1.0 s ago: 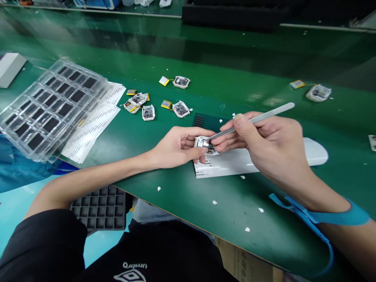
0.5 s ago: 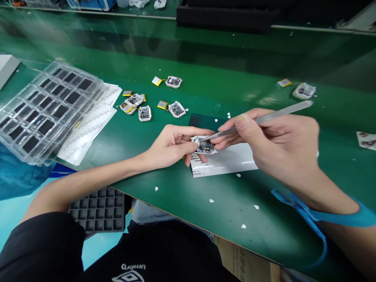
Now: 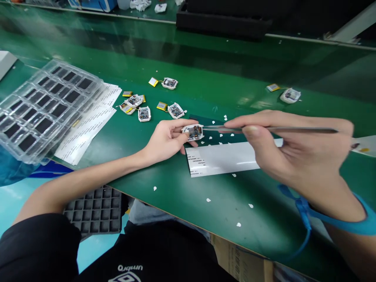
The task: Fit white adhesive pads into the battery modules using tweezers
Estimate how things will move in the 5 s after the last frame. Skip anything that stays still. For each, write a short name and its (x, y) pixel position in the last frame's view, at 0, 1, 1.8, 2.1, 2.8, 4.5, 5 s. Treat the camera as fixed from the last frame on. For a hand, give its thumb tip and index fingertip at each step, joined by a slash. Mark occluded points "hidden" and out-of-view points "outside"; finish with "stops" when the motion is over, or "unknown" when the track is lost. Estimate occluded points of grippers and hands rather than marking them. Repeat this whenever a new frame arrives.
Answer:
metal tweezers: (267, 129) (237, 128) (283, 118) (262, 158) (227, 174) hidden hidden
white module with yellow battery: (193, 132) (198, 143) (179, 102) (196, 125) (191, 129) (191, 121) (183, 109)
left hand: (191, 133)/(200, 126) (199, 139)/(202, 141) (177, 104)/(183, 108) (194, 125)/(192, 131) (198, 129)/(179, 133) (198, 129)/(189, 116) unknown
right hand: (234, 125)/(219, 136) (216, 131)/(212, 141) (245, 114)/(236, 103) (223, 146)/(212, 138) (208, 155)/(196, 157) unknown

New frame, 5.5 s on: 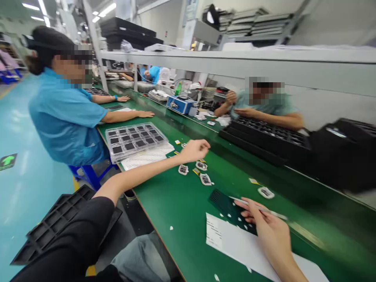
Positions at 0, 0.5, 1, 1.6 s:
white module with yellow battery: (210, 171) (207, 164) (206, 161) (206, 161)
left hand: (204, 151)/(210, 150) (207, 162)/(209, 160) (205, 160)/(205, 159) (197, 165)/(200, 162)

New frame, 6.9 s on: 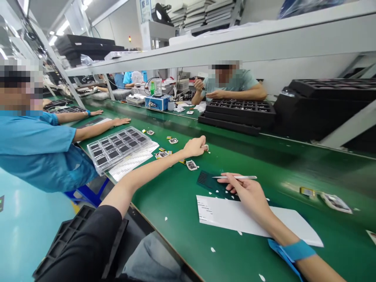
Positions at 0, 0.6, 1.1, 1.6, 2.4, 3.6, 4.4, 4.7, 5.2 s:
metal tweezers: (234, 177) (246, 175) (233, 178) (224, 193) (225, 191) (227, 196) (228, 195) (226, 202) (227, 196)
white module with yellow battery: (204, 147) (211, 171) (209, 182) (208, 183) (208, 184) (210, 186) (210, 185) (210, 186) (208, 186)
left hand: (206, 148)/(206, 146) (211, 167)/(207, 167) (215, 181)/(213, 180) (212, 181)/(216, 182) (212, 182)/(215, 183) (217, 185)/(215, 186) (215, 185)/(217, 183) (214, 187)/(211, 180) (214, 187)/(207, 182)
right hand: (225, 172)/(219, 180) (254, 162)/(238, 176) (221, 174)/(219, 180) (221, 190)/(212, 184) (223, 186)/(213, 184) (223, 187)/(212, 181) (227, 184)/(217, 176) (229, 190)/(214, 182) (224, 194)/(212, 184)

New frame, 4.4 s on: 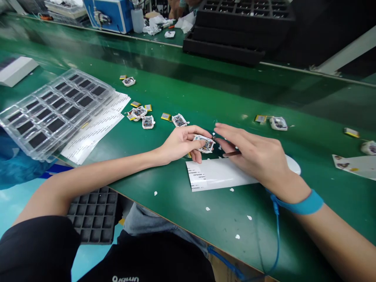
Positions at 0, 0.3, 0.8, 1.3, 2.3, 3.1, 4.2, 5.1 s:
metal tweezers: (224, 151) (222, 160) (224, 153) (227, 147) (248, 151) (245, 164) (272, 174) (278, 176)
white module with yellow battery: (204, 144) (203, 146) (201, 147) (204, 151) hidden (196, 168) (212, 174) (208, 158)
white adhesive backing sheet: (240, 172) (240, 172) (240, 172) (240, 172) (242, 174) (257, 174) stops
left hand: (209, 143)/(211, 140) (208, 145)/(204, 138) (208, 146)/(200, 141) (211, 151)/(203, 145) (201, 175)/(205, 184) (205, 170)/(205, 172) (214, 186)/(225, 168) (204, 157)/(216, 152)
right hand: (223, 139)/(212, 132) (225, 145)/(208, 140) (220, 151)/(204, 142) (208, 143)/(209, 148) (242, 141)/(226, 143) (227, 158)/(223, 182) (249, 162)/(230, 171) (268, 168)/(239, 166)

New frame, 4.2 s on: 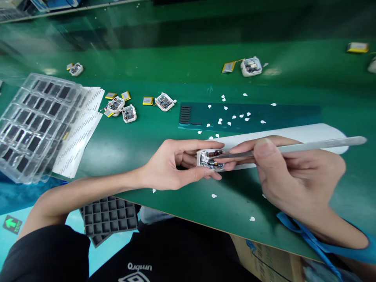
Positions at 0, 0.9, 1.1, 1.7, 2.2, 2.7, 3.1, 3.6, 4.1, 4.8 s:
metal tweezers: (288, 149) (298, 150) (267, 143) (255, 137) (256, 142) (256, 144) (255, 143) (257, 147) (304, 140) (259, 192)
white module with yellow battery: (210, 160) (202, 141) (187, 121) (193, 138) (194, 139) (200, 154) (195, 156) (197, 157) (181, 98) (195, 128)
white adhesive backing sheet: (267, 147) (267, 147) (267, 147) (267, 147) (267, 147) (274, 153) (268, 163) stops
teal film with black strips: (248, 118) (248, 118) (248, 118) (259, 120) (260, 129) (260, 135) stops
left hand: (214, 174)/(226, 149) (196, 142)/(211, 132) (185, 123)/(191, 120) (192, 138)/(197, 138) (192, 139)/(195, 139) (197, 153)/(202, 149) (193, 155)/(198, 154) (195, 156)/(205, 150) (180, 111)/(189, 118) (208, 128)/(192, 127)
right hand: (253, 138)/(229, 155) (282, 140)/(241, 145) (243, 137)/(222, 134) (238, 137)/(220, 138) (232, 140)/(215, 144) (230, 140)/(215, 144) (230, 141)/(215, 143) (231, 142)/(214, 143) (267, 126)/(272, 113) (239, 166)/(231, 159)

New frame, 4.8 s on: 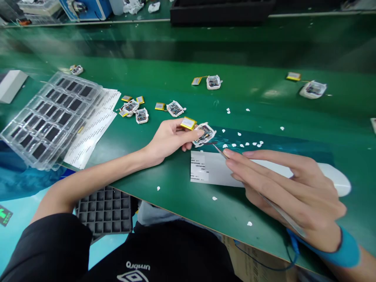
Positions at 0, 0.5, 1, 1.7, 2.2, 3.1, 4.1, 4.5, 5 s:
metal tweezers: (258, 191) (239, 183) (245, 180) (249, 183) (252, 185) (258, 188) (255, 179) (263, 177) (249, 181)
white module with yellow battery: (203, 134) (200, 132) (200, 135) (202, 138) (201, 139) (202, 146) (202, 139) (202, 133) (173, 98)
left hand: (216, 134)/(200, 133) (211, 132)/(185, 137) (220, 134)/(187, 138) (212, 139)/(189, 139) (215, 141)/(191, 141) (209, 148)/(192, 148) (211, 140)/(204, 132) (212, 142)/(205, 125) (161, 77)/(162, 65)
right hand: (241, 171)/(236, 159) (233, 173)/(220, 158) (224, 165)/(215, 154) (228, 167)/(217, 152) unknown

